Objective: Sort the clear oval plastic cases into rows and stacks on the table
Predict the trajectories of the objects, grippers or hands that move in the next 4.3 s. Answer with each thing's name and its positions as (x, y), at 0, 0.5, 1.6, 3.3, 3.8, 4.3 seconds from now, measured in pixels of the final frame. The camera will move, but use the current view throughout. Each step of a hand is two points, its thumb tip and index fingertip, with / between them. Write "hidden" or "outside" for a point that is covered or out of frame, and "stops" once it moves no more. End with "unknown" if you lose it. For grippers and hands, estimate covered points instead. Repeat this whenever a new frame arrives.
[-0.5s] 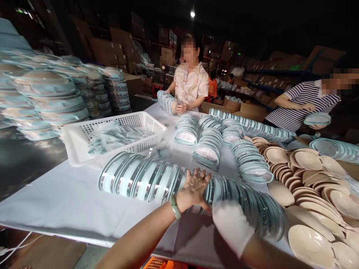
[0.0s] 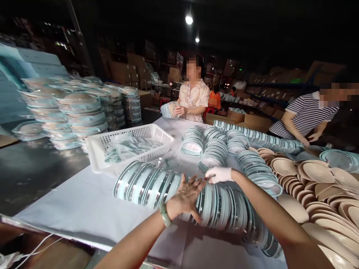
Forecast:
bunch of clear teal oval cases: (194, 200) (197, 201) (204, 203) (187, 197) (195, 198) (186, 197)
left hand: (201, 224)/(207, 181) (202, 223)/(208, 183) (190, 216)/(193, 178) (155, 213)/(166, 172) (158, 214)/(168, 172) (138, 213)/(153, 170)

